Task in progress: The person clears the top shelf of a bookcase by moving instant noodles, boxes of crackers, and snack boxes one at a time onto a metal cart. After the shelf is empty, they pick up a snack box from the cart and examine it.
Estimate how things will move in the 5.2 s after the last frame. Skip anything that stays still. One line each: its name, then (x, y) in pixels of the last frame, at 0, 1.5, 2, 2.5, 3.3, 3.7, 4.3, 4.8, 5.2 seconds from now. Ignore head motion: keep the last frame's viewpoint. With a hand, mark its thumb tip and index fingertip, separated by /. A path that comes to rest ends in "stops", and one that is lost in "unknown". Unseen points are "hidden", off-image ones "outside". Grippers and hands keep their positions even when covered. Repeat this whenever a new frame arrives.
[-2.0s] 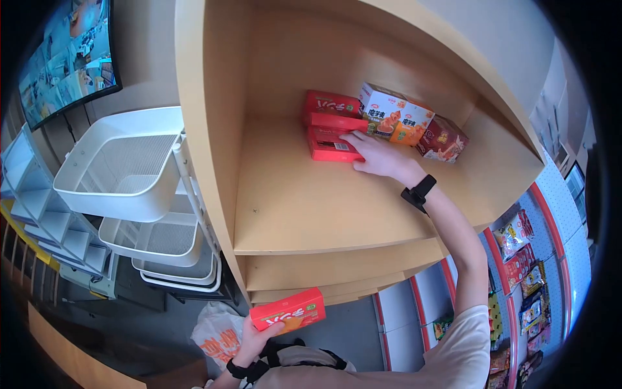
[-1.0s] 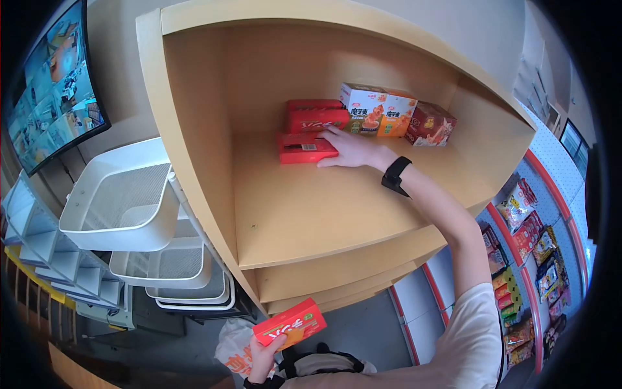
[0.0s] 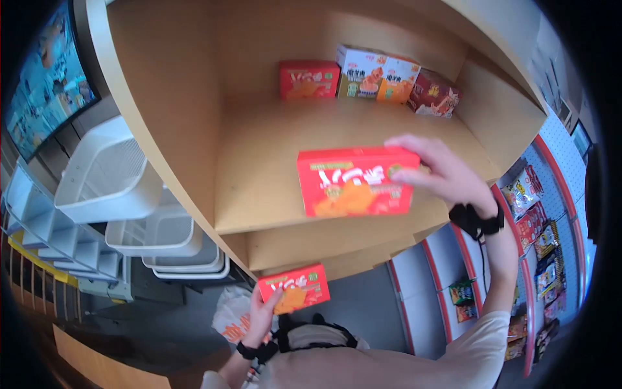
red cracker box: (357, 182) (301, 298) (274, 297) (267, 293) (319, 282) (309, 287) hidden hidden hidden
red cracker box: (309, 82) (309, 82) (303, 80) (309, 83) (370, 275) (352, 279) (342, 284) (315, 292) (287, 295)
left hand: (277, 289)/(275, 280) (286, 304)/(281, 288) (258, 306)/(257, 293) (251, 303)/(250, 291) (320, 283)/(319, 267) (314, 287)/(315, 274) (321, 291)/(312, 270) (294, 304)/(300, 286) (270, 307)/(275, 290)
right hand: (393, 179)/(386, 150) (345, 197)/(342, 170) (319, 84)/(321, 58) (329, 83)/(328, 65) (386, 263)/(383, 254) (380, 269)/(373, 246) (359, 284)/(359, 256) (349, 294)/(344, 264) (340, 130)/(338, 119)

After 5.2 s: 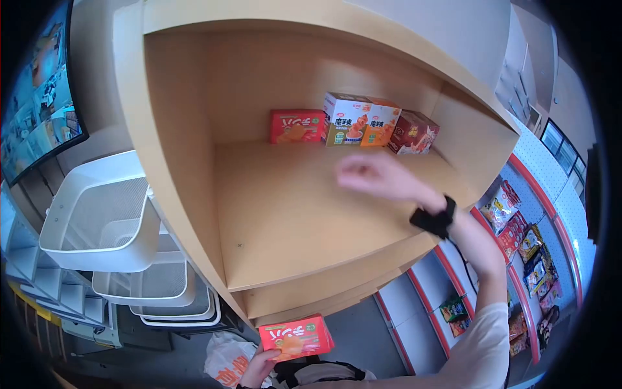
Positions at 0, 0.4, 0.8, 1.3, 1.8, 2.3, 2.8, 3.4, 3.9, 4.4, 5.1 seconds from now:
red cracker box: (293, 339) (266, 347) (246, 359) (278, 355) (325, 351) (382, 386) outside outside outside outside outside
red cracker box: (297, 126) (295, 126) (296, 129) (327, 146) (382, 349) outside outside outside outside outside outside
left hand: (278, 352)/(279, 336) (252, 361)/(256, 355) (238, 374)/(236, 362) (263, 365)/(257, 346) (313, 360)/(311, 340) outside/(363, 378) outside outside unknown
right hand: (345, 187)/(339, 175) (307, 125)/(312, 113) (311, 128)/(310, 109) (342, 144)/(344, 121) (400, 347)/(399, 331) outside/(418, 380) outside outside outside outside outside

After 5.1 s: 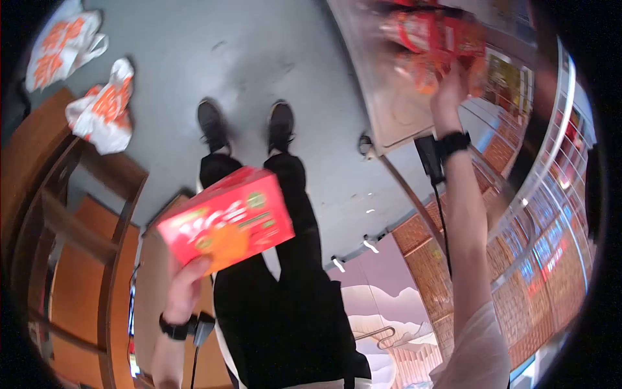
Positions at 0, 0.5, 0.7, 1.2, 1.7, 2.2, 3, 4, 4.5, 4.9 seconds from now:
red cracker box: hidden hidden hidden hidden hidden hidden (268, 222) (262, 224) (320, 198) (484, 82)
red cracker box: hidden hidden (191, 207) (253, 220) (265, 235) (282, 243) (337, 149) (489, 51) stops
red cracker box: (226, 224) (232, 226) (281, 196) (477, 73) (472, 45) (491, 47) stops
left hand: (204, 262)/(189, 221) (205, 234)/(195, 193) (202, 220)/(194, 191) (203, 220)/(194, 195) (218, 233)/(205, 205) (235, 242)/(219, 205) (249, 203)/(237, 181) (233, 218)/(224, 200) (248, 227)/(253, 205) (236, 237)/(244, 220)
right hand: (450, 57)/(447, 53) (294, 218)/(290, 174) (306, 197)/(304, 165) (471, 103)/(460, 90) (468, 61)/(464, 56) (345, 153)/(330, 131) (341, 174)/(328, 145) (471, 75)/(465, 70) (366, 195)/(352, 171) (487, 96)/(482, 85)

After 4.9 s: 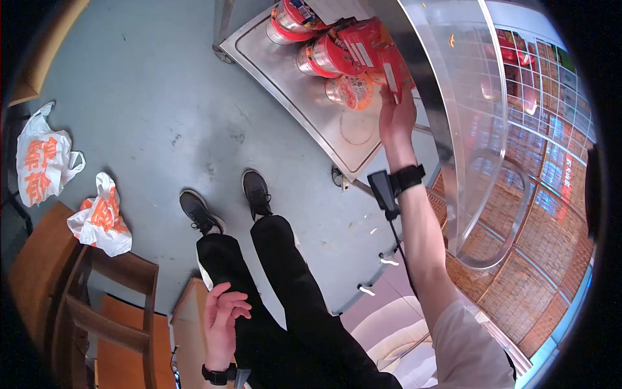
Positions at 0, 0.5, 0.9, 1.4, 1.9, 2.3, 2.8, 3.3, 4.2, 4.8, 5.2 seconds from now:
red cracker box: (393, 74) (377, 48) hidden hidden hidden hidden hidden hidden hidden hidden hidden
left hand: (223, 299)/(228, 286) (231, 307)/(235, 294) (236, 346)/(235, 328) unknown
right hand: (401, 85)/(393, 77) (384, 70)/(376, 65) (336, 159)/(326, 158) unknown

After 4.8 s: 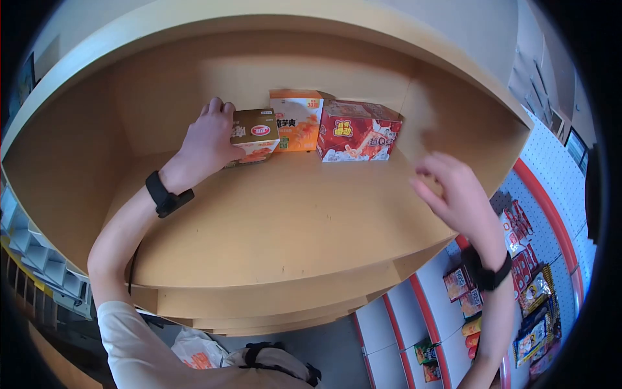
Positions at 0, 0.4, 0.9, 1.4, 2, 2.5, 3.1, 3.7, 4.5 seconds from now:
olive and white snack box: (251, 136) (216, 189) outside outside outside outside outside hidden outside
orange and white snack box: (296, 121) (296, 121) (291, 123) (295, 121) (236, 150) outside outside outside outside
left hand: (238, 152)/(231, 115) (204, 223)/(182, 167) outside outside outside outside outside unknown
right hand: (419, 182)/(422, 171) (338, 125)/(339, 105) (305, 120)/(309, 97) (312, 129)/(304, 85) (247, 178)/(232, 123) outside unknown

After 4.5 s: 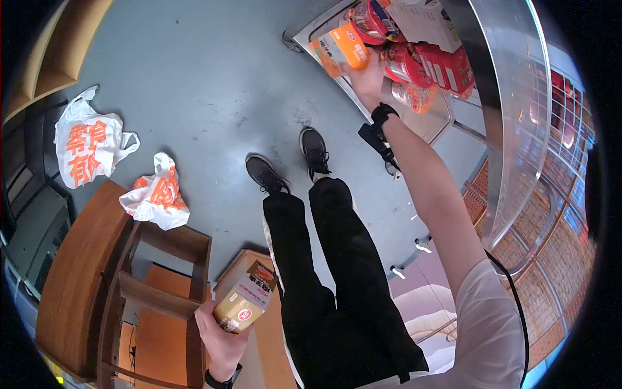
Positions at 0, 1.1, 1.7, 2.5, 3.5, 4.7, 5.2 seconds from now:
olive and white snack box: (245, 298) (249, 292) (239, 276) (398, 100) (381, 81) (381, 81) hidden
left hand: (251, 321)/(218, 303) (252, 314)/(221, 298) (246, 290)/(216, 274) (246, 305)/(232, 289) (253, 315)/(243, 302) unknown
right hand: (342, 66)/(367, 49) (346, 59)/(371, 40) (255, 286)/(233, 255) (391, 119)/(413, 102) (366, 101)/(382, 98) unknown

